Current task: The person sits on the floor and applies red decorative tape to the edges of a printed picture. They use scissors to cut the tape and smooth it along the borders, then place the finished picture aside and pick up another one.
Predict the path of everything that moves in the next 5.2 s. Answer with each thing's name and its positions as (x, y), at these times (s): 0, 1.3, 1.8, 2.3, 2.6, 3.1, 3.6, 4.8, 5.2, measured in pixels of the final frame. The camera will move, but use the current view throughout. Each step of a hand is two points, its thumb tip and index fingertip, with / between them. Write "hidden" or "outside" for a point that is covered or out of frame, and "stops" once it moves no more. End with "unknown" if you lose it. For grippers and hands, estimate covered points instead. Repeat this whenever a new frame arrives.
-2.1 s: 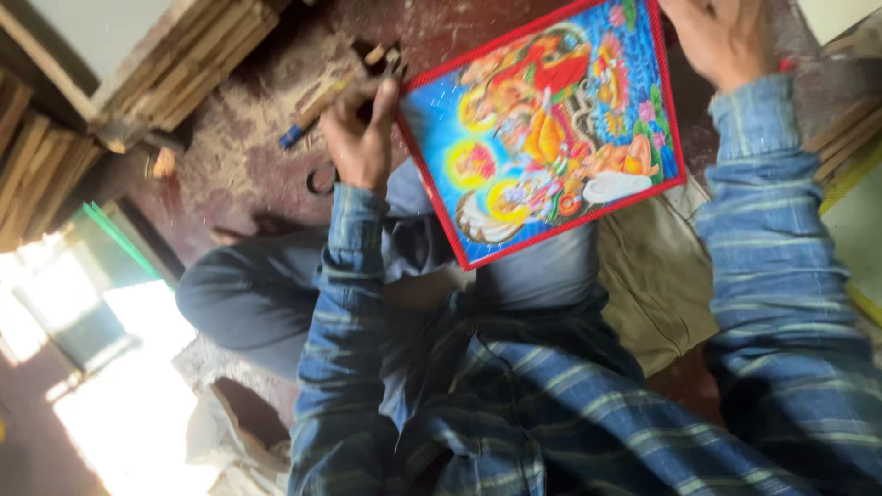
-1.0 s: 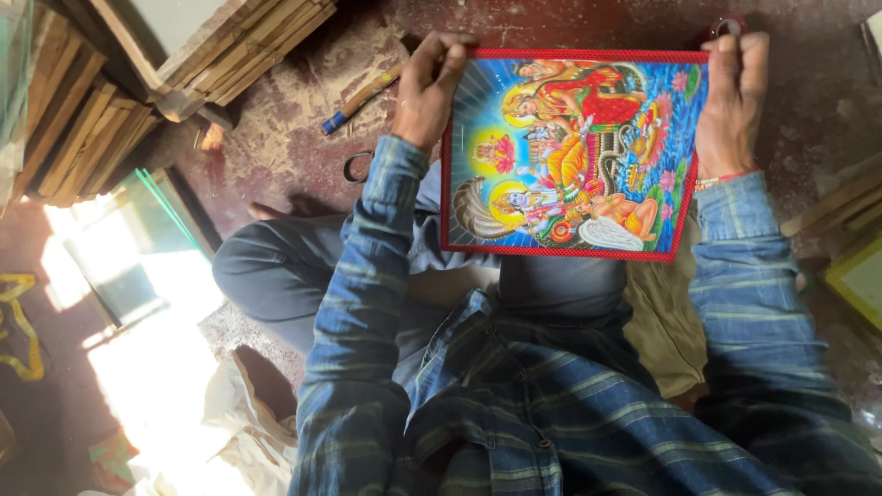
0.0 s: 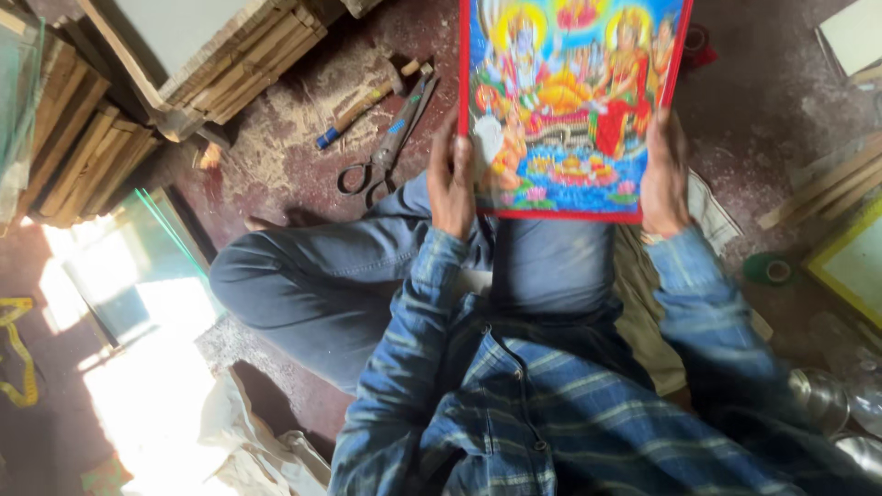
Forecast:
red-bordered blue deity picture: (568, 85) hidden (515, 2) (522, 5) (604, 68) (582, 162) (730, 80) (816, 95) (739, 25)
red tape roll: (696, 41) (696, 41) (696, 41) (696, 41) (696, 41) (696, 41) hidden outside outside

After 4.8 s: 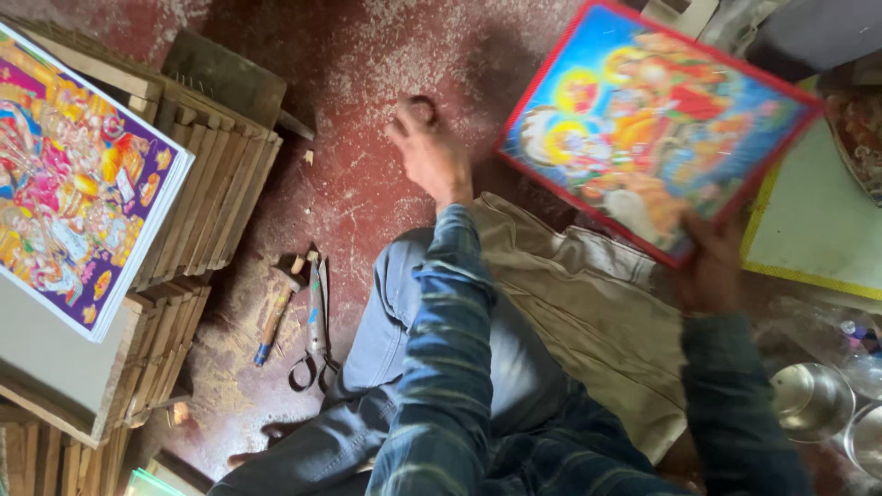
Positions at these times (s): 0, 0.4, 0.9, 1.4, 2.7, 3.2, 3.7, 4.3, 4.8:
red-bordered blue deity picture: (655, 127) (566, 100) (561, 88) (578, 88) (500, 142) stops
red tape roll: (418, 112) (416, 111) (447, 116) (467, 135) (447, 157) stops
stack of deity prints: (66, 179) (66, 179) (66, 179) (66, 179) (138, 229) (149, 228) (31, 369) (24, 358) (16, 346)
purple goddess print: (62, 176) (62, 176) (62, 176) (62, 176) (149, 216) (170, 202) (96, 302) (153, 216) (193, 154)
left hand: (444, 117)/(402, 99) (436, 104)/(388, 94) (473, 122)/(428, 98) (467, 145)/(448, 122) (93, 246)/(102, 250) (133, 269)/(134, 262) (53, 382)/(25, 370) (102, 255)/(114, 249) (140, 212)/(149, 219)
right hand: (686, 211)/(703, 182) (612, 154)/(615, 126) (602, 136)/(613, 125) (617, 134)/(634, 129) (370, 264)/(372, 221) (366, 249)/(369, 216) (306, 239)/(303, 222) (331, 272)/(327, 260) (329, 277)/(325, 267)

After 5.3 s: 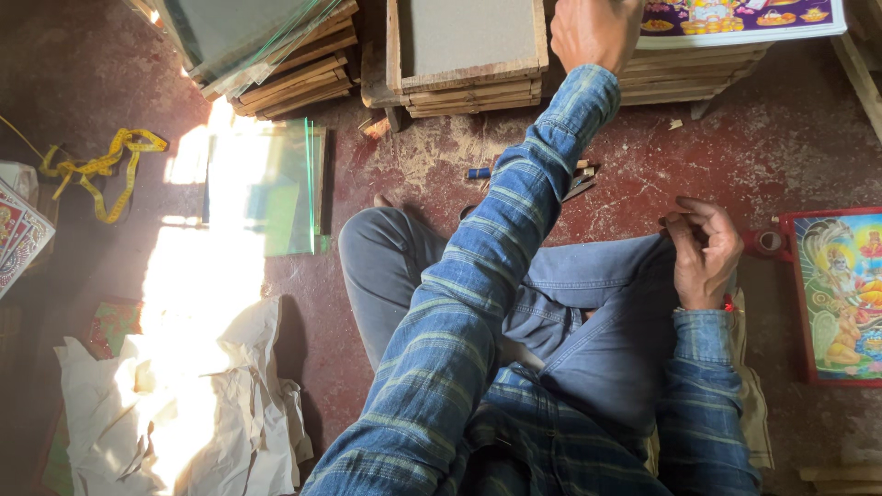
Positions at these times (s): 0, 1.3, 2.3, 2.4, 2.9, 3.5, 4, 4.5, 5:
purple goddess print: (737, 15) (690, 23) (455, 36) (456, 28) (460, 18) (466, 25) stops
wooden frame with grey backing: (469, 34) (469, 34) (469, 34) (469, 34) (469, 34) (469, 34) (434, 66) (442, 66) (442, 71)
left hand: outside/(609, 9) outside/(572, 13) (384, 48)/(381, 53) (379, 44)/(379, 48) (386, 33)/(383, 39) (387, 50)/(378, 64) (383, 68)/(385, 73) stops
right hand: (675, 215)/(679, 201) (677, 214)/(686, 204) (655, 215)/(660, 201) (643, 216)/(648, 201) (531, 130)/(544, 109) (534, 53)/(549, 42) (534, 56)/(541, 40) (540, 44)/(544, 43) (539, 48)/(542, 42)

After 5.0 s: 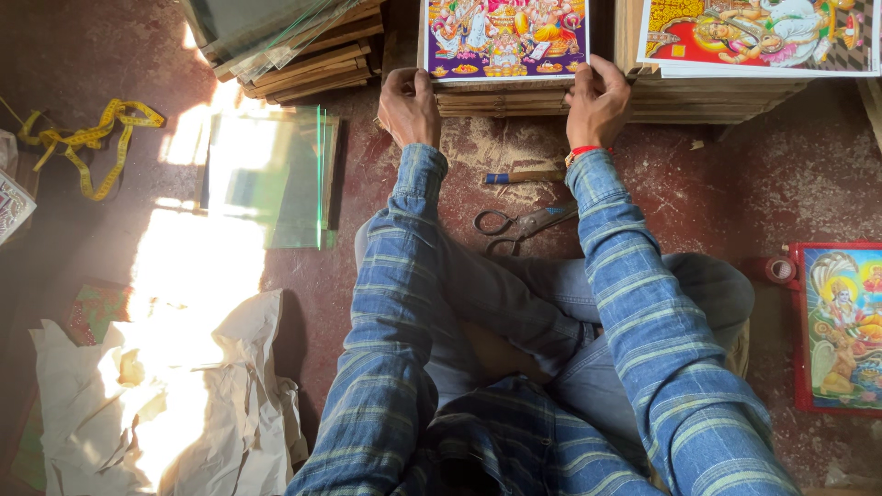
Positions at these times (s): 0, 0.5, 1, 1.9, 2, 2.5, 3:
purple goddess print: (507, 34) (501, 44) (605, 226) (758, 389) (761, 387) (801, 348) (869, 309)
wooden frame with grey backing: (504, 84) (500, 108) hidden hidden hidden (834, 467) (834, 467)
left hand: (420, 69)/(420, 76) (414, 94)/(409, 91) (456, 310)/(454, 298) (725, 255)/(723, 253) (727, 257)/(723, 256) (726, 221)/(722, 222) (673, 276)/(669, 277)
right hand: (585, 63)/(588, 58) (585, 89)/(591, 78) (715, 255)/(699, 223) (859, 432)/outside (861, 432)/outside outside (755, 414)/(732, 412)

